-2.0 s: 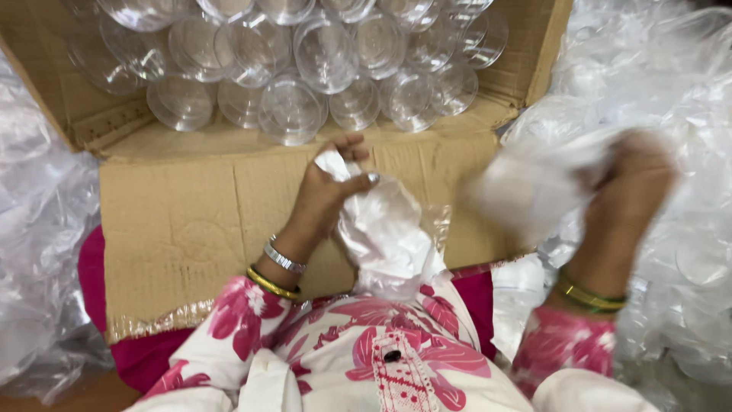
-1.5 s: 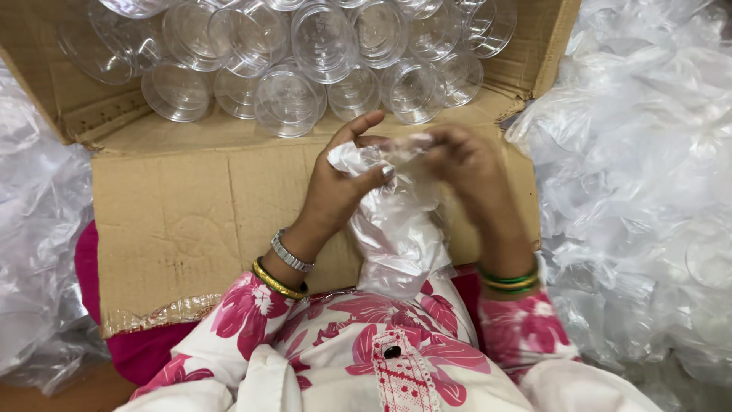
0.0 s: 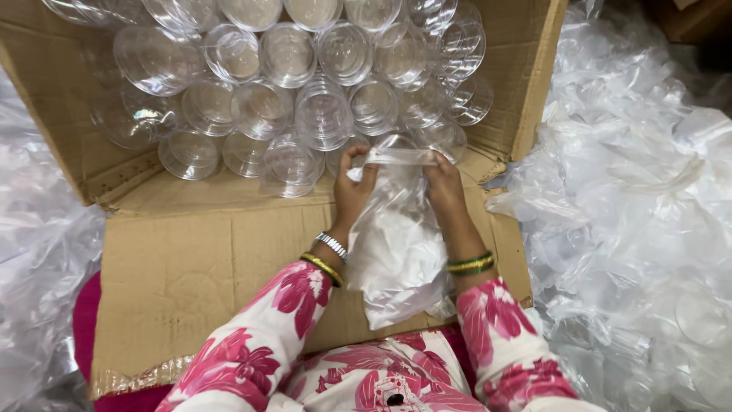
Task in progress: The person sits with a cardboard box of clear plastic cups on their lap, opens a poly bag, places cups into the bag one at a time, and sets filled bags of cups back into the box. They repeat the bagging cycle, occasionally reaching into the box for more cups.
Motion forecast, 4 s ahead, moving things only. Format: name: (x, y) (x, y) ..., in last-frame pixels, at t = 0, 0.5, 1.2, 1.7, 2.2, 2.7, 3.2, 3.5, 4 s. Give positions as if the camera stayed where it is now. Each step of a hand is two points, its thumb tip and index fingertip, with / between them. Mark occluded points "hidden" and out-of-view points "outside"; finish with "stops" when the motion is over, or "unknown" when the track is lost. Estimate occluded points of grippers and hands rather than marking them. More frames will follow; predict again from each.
bunch of white poly bags: (395, 257) (380, 291) (379, 270) (356, 270) (357, 275) (354, 235) (375, 265) (366, 293) (374, 273)
clear poly bag with cup: (398, 183) (445, 265) hidden hidden hidden hidden hidden hidden hidden
clear poly bag with cup: hidden hidden hidden (354, 222) (347, 208) (331, 140) (377, 184) (412, 242) (596, 165)
left hand: (374, 158)/(364, 145) (374, 193)/(389, 191) (348, 194)/(354, 154) (326, 200)/(315, 196) (309, 177)/(324, 195) (309, 142)/(300, 130) (347, 170)/(343, 157) (365, 193)/(372, 185) (352, 209)/(344, 172)
right hand: (425, 158)/(415, 156) (462, 223)/(460, 227) (435, 192)/(428, 184) (383, 187)/(379, 182) (388, 157)/(377, 166) (353, 109)/(345, 90) (415, 150)/(409, 132) (440, 193)/(417, 193) (688, 143)/(679, 136)

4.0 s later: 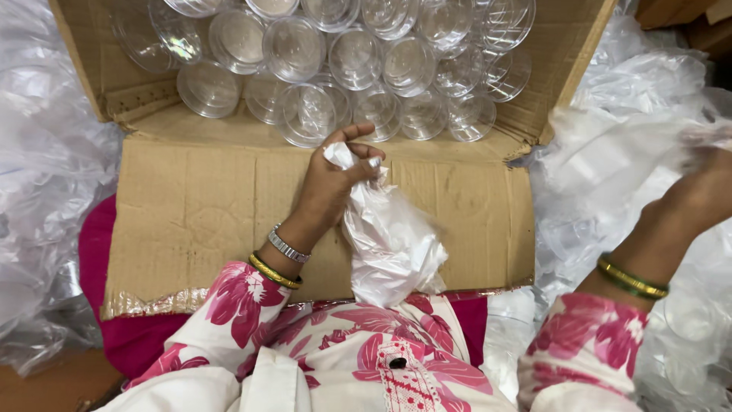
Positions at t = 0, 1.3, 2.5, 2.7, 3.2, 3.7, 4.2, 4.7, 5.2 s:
bunch of white poly bags: (389, 235) (342, 247) (322, 265) (326, 268) (334, 237) (339, 241) stops
clear poly bag with cup: (623, 154) (455, 116) (455, 116) (455, 116) (455, 116) (455, 116) (434, 118) (648, 130) hidden
clear poly bag with cup: hidden (343, 193) (346, 179) (364, 204) (420, 203) (436, 202) (417, 184) (678, 148) hidden
left hand: (376, 166)/(371, 128) (316, 147)/(320, 151) (316, 127)/(326, 138) (343, 139)/(351, 147) (329, 124)/(325, 125) (339, 136)/(334, 141) (340, 139)/(333, 141) (314, 134)/(325, 128) (309, 140)/(314, 125)
right hand: (716, 143)/(710, 135) (375, 156)/(367, 166) (381, 147)/(365, 127) (412, 173)/(395, 158) (454, 158)/(456, 168) (456, 153)/(459, 161) (432, 146)/(443, 144) outside (597, 158)/(655, 145)

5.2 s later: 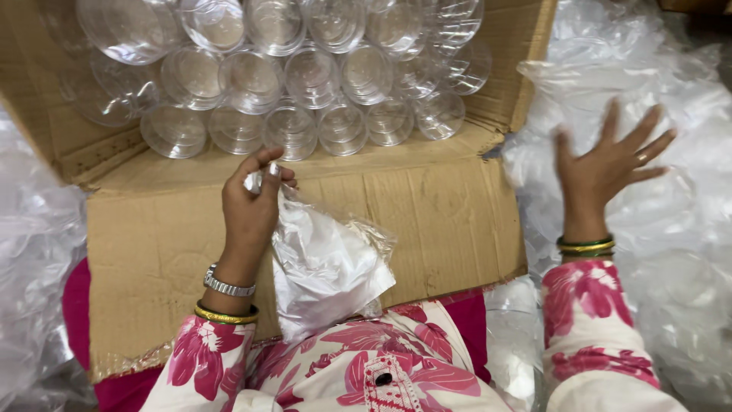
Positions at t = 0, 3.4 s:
bunch of white poly bags: (326, 265) (287, 231)
left hand: (278, 166)/(281, 149) (232, 148)/(227, 149)
right hand: (574, 134)/(630, 112) outside

